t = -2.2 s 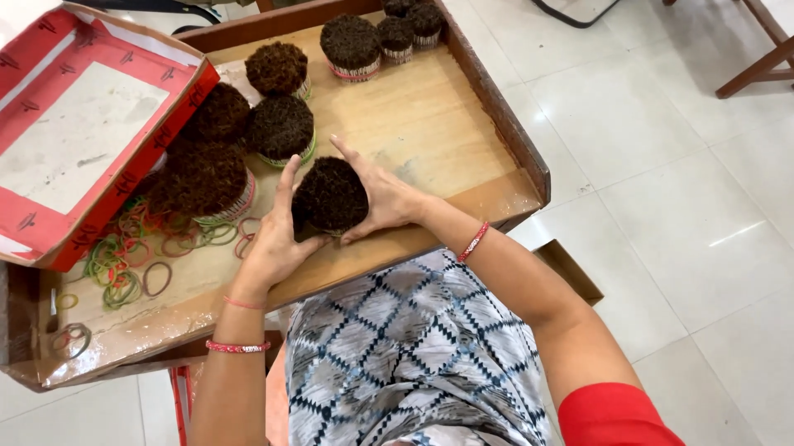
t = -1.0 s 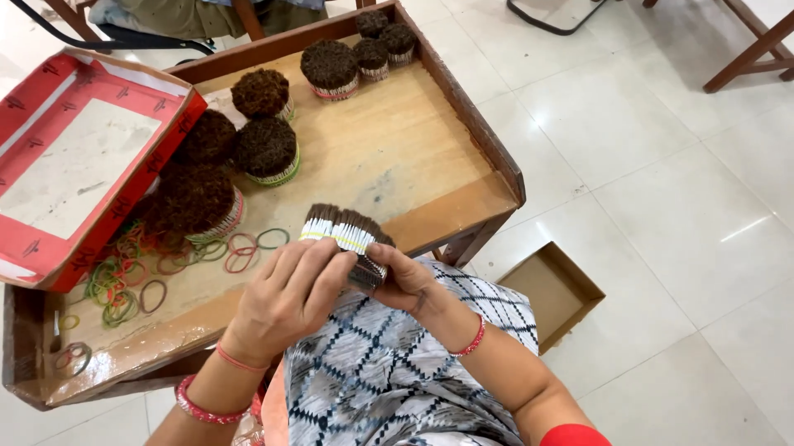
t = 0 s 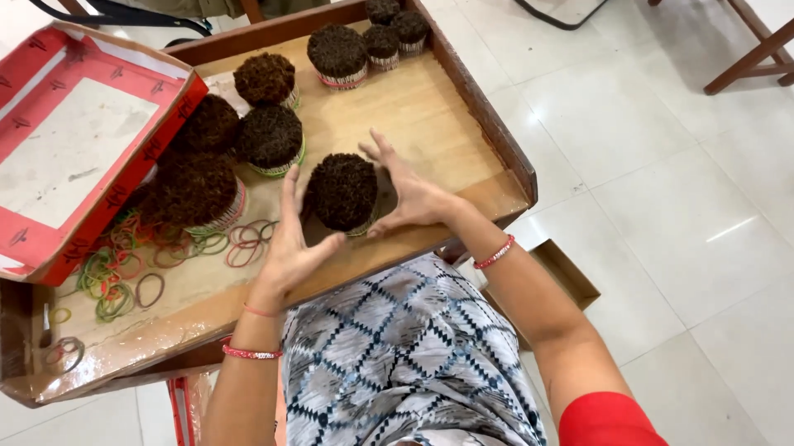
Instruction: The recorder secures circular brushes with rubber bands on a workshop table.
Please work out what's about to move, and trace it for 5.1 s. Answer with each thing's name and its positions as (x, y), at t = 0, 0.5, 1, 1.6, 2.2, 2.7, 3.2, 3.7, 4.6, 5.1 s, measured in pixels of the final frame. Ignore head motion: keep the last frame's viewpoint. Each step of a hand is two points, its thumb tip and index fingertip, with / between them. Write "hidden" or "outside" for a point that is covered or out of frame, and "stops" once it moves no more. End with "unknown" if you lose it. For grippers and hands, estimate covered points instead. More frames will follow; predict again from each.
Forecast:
round bundle of brown brush heads with silver ferrules: (342, 193) (336, 200) (358, 196) (374, 202) (386, 200) (370, 177) (344, 182) (349, 194) (363, 204) (374, 199)
yellow rubber band: hidden hidden hidden (357, 188) (374, 198) (366, 212) (360, 224) (354, 234) hidden hidden
left hand: (340, 238)/(290, 164) (327, 246)/(292, 164) (328, 212)/(297, 156) (372, 235)/(350, 200) (378, 235)/(347, 202) (260, 238)/(253, 203) (312, 179)/(307, 157) (294, 184)/(294, 162) (347, 180)/(339, 148) (360, 162)/(323, 118)
right hand: (370, 238)/(379, 126) (347, 250)/(345, 136) (363, 224)/(355, 162) (394, 217)/(363, 209) (398, 224)/(383, 188) (364, 214)/(394, 127) (351, 189)/(385, 148) (390, 163)/(395, 140) (395, 174)/(373, 159) (403, 184)/(393, 160)

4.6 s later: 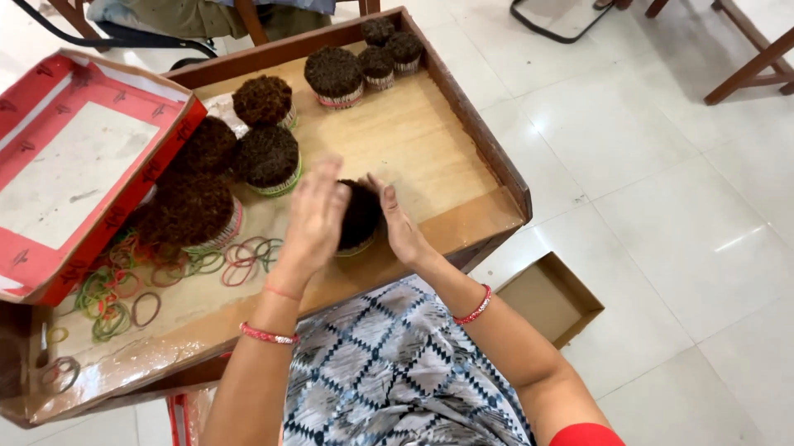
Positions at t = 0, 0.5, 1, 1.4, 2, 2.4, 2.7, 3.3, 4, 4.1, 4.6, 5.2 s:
round bundle of brown brush heads with silver ferrules: (357, 217) (371, 211) (338, 213) stops
pink rubber band: hidden hidden hidden hidden (289, 337) (315, 329) (337, 233) (343, 248) stops
orange-red rubber band: hidden hidden hidden hidden hidden hidden hidden hidden hidden hidden (143, 259) (330, 302)
left hand: (342, 192)/(335, 160) (354, 175)/(319, 132) (180, 248)/(180, 236) (166, 250)/(157, 239) (287, 324)/(285, 304) (291, 333)/(287, 326) (284, 275)/(294, 238) (304, 218)/(302, 206) (140, 246)/(136, 228) (139, 249)/(137, 225) (150, 265)/(123, 252) (288, 325)/(274, 292)
right hand: (390, 187)/(370, 171) (398, 196)/(390, 171) (427, 190)/(399, 170) (434, 191)/(409, 177) (319, 314)/(310, 281) (383, 301)/(363, 288) (417, 251)/(400, 218) (387, 233)/(378, 184) (400, 214)/(400, 184) (401, 211)/(401, 183) (384, 229)/(387, 210) (376, 281)/(362, 264)

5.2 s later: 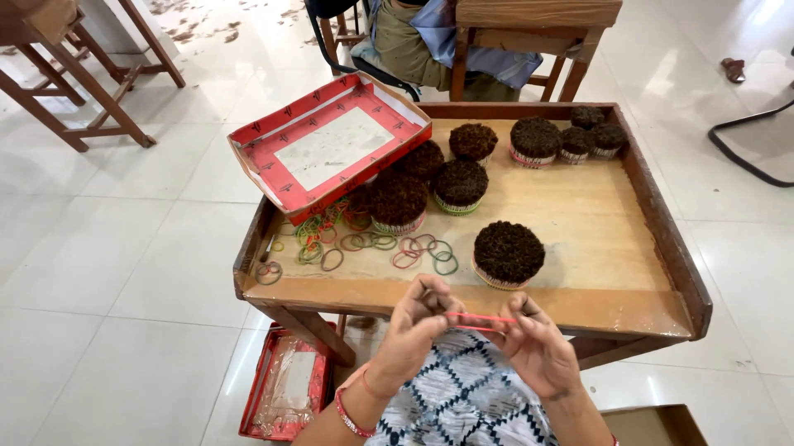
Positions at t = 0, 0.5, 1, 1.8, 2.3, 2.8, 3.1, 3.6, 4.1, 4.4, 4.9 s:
round bundle of brown brush heads with silver ferrules: (507, 254) (507, 254) (507, 254) (523, 240) (520, 241) (515, 242) (530, 230) (528, 219) (529, 235) (530, 224) (528, 226)
orange-red rubber band: (481, 321) (521, 236) (491, 286) hidden hidden hidden hidden hidden hidden hidden hidden
left hand: (445, 322)/(445, 291) (460, 261)/(485, 229) (460, 245)/(472, 228) (498, 270)/(489, 203) (492, 265)/(487, 200) (462, 252)/(460, 220) (463, 250)/(461, 224) (461, 252)/(464, 236) (464, 252)/(469, 238) stops
right hand: (525, 323)/(516, 303) (562, 302)/(566, 244) (521, 292)/(530, 246) (508, 280)/(552, 207) (494, 275)/(550, 208) (492, 268)/(515, 209) (504, 251)/(549, 202) (502, 254)/(534, 193) (514, 276)/(525, 195) (508, 253)/(523, 199) (511, 257)/(514, 199)

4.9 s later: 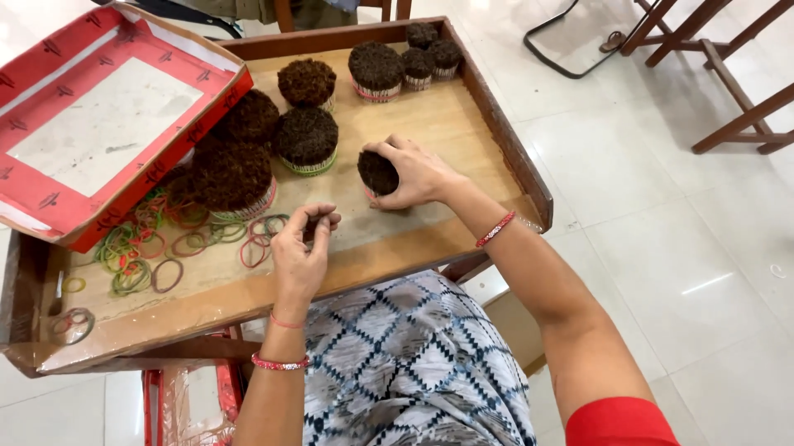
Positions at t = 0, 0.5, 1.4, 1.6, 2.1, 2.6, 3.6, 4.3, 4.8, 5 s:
round bundle of brown brush heads with silver ferrules: (382, 172) (393, 168) (401, 264) (401, 270) (395, 283) (391, 286) (390, 287) (384, 292) stops
yellow rubber band: hidden hidden (431, 239) (426, 241) (409, 246) (402, 249) (399, 250) (393, 254) (397, 261) (400, 265)
left hand: (324, 216)/(330, 205) (325, 219)/(331, 208) (414, 310)/(360, 219) (416, 318)/(366, 232) (413, 331)/(379, 243) (408, 339)/(377, 246) (402, 334)/(356, 258) (402, 340)/(357, 258) (398, 345)/(370, 262) (397, 343)/(375, 259)
right hand: (375, 208)/(363, 143) (377, 189)/(386, 129) (460, 240)/(390, 225) (443, 242)/(388, 231) (423, 249)/(383, 244) (418, 250)/(382, 246) (423, 257)/(373, 255) (418, 254)/(368, 253) (409, 256)/(373, 256) (403, 257)/(375, 258)

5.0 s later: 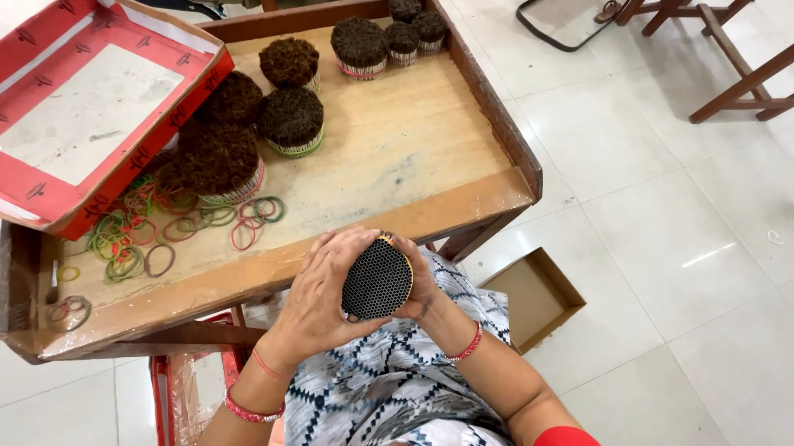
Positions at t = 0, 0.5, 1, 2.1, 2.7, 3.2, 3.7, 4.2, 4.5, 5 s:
round bundle of brown brush heads with silver ferrules: (377, 278) (377, 273) (376, 275) (375, 267) (392, 162) (397, 159) (381, 212) (399, 220) (398, 221) (426, 206)
orange-red rubber band: hidden hidden hidden hidden hidden hidden (399, 239) (410, 224) (413, 223) (425, 232)
yellow rubber band: (392, 244) (386, 234) (386, 237) (388, 231) hidden hidden (411, 214) (419, 210) (422, 213) (393, 285)
left hand: (391, 320)/(365, 236) (388, 323)/(333, 244) (389, 322)/(341, 245) (397, 316)/(336, 235) (332, 324)/(324, 301) (288, 294)/(281, 278) (365, 272)/(360, 256) (371, 263)/(365, 242) (371, 267)/(366, 247) (357, 378)/(352, 367)
right hand: (397, 238)/(369, 240) (412, 234)/(359, 239) (408, 234)/(362, 239) (413, 224)/(366, 226) (380, 195)/(378, 138) (381, 188)/(388, 136) (426, 181)/(367, 185) (414, 228)/(387, 197) (415, 241)/(387, 198) (478, 201)/(434, 176)

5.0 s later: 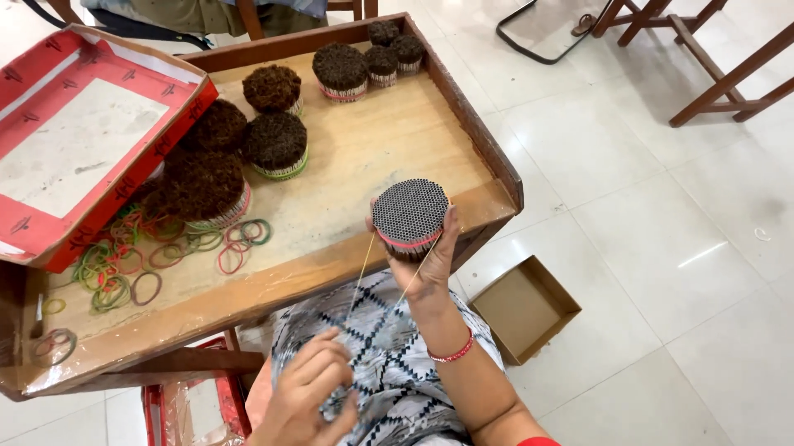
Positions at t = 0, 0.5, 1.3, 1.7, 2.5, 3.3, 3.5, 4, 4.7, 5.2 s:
round bundle of brown brush heads with silver ferrules: (411, 218) (399, 256) (360, 310) (349, 327) (363, 189) (368, 170) (362, 185) (368, 240) (351, 274) (352, 295)
orange-red rubber band: (411, 244) (394, 303) (345, 314) (334, 345) hidden hidden hidden (360, 235) (361, 250) (349, 257)
yellow rubber band: (382, 297) (309, 331) (321, 319) (325, 284) hidden hidden hidden hidden hidden hidden
thin yellow rubber band: hidden hidden hidden hidden hidden hidden hidden (157, 249) (202, 247) (281, 291)
left hand: (351, 393)/(344, 382) (194, 390)/(185, 354) (364, 366)/(310, 266) (321, 309)/(325, 270) (324, 325)/(322, 321) (129, 311)/(124, 302) (106, 280)/(104, 265) (155, 244)/(147, 234) (200, 249)/(197, 239) (250, 294)/(259, 281)
right hand: (459, 210)/(416, 188) (463, 250)/(380, 212) (355, 383)/(357, 272) (348, 380)/(332, 303) (363, 230)/(346, 160) (358, 198)/(358, 141) (355, 217)/(353, 160) (371, 254)/(349, 209) (381, 254)/(321, 241) (400, 263)/(311, 268)

